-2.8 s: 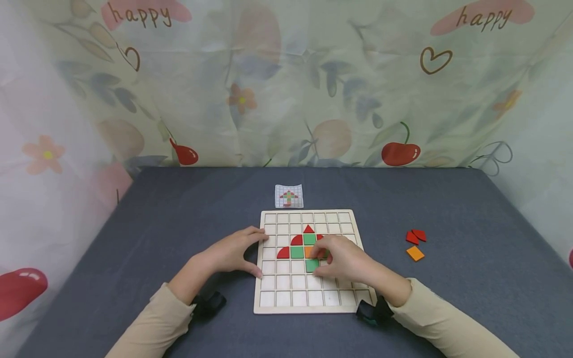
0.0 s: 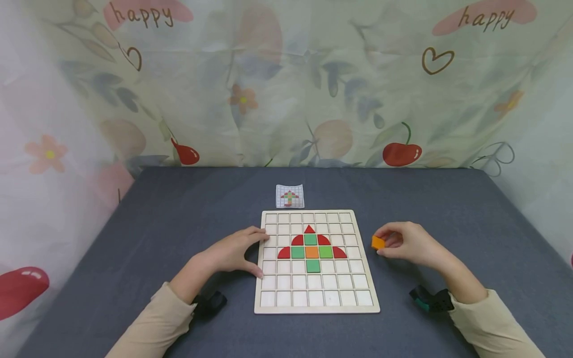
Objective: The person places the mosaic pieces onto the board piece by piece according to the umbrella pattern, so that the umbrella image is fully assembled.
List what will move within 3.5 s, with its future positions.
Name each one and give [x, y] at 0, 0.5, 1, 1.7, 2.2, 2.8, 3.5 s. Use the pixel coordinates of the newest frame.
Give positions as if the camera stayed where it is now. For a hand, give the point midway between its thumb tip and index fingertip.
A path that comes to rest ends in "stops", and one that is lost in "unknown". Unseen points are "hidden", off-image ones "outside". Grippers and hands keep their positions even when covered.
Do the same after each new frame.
orange square tile: [378, 243] [358, 245] [345, 253] [330, 269] [322, 278] [316, 281] [314, 282]
right hand: [373, 244] [355, 246] [342, 253] [329, 269] [321, 277] [316, 279] [315, 280]

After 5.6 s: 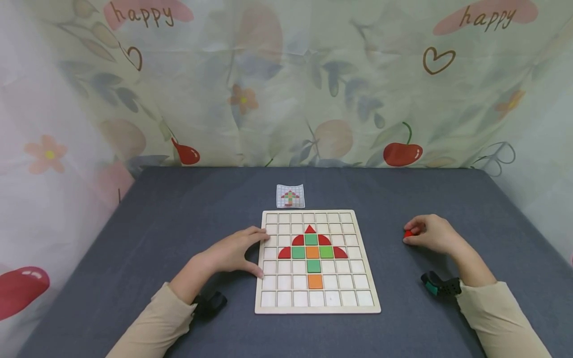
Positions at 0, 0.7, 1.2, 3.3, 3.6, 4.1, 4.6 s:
red quarter-circle tile: [409, 235] [390, 230] [374, 234] [327, 277] [323, 284] [318, 295] [317, 297]
right hand: [400, 235] [380, 228] [365, 236] [324, 272] [322, 281] [317, 290] [316, 292]

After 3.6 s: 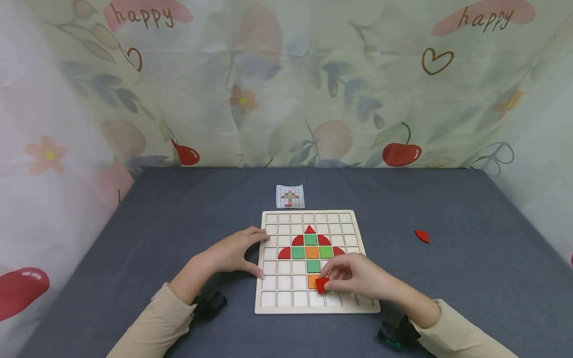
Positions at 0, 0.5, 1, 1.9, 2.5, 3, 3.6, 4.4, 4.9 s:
red quarter-circle tile: [322, 284] [318, 295] stops
red leaf-shaped tile: [422, 236] [422, 236] [422, 236] [422, 236] [422, 236] [420, 234] [419, 233] [395, 229] [382, 234]
right hand: [322, 281] [316, 290] [316, 292] [317, 294] [364, 242] [408, 229] [410, 232] [387, 229] [375, 233]

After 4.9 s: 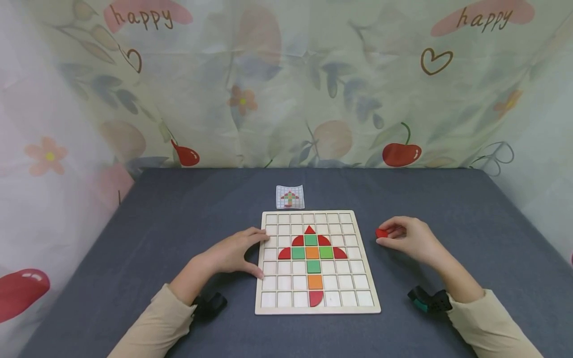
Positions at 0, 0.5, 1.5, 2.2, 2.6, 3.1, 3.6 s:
red leaf-shaped tile: [381, 234] [366, 239] [333, 262] [316, 278] [309, 287] [301, 295] [300, 297]
right hand: [375, 234] [361, 240] [330, 262] [314, 279] [307, 287] [301, 295] [299, 297]

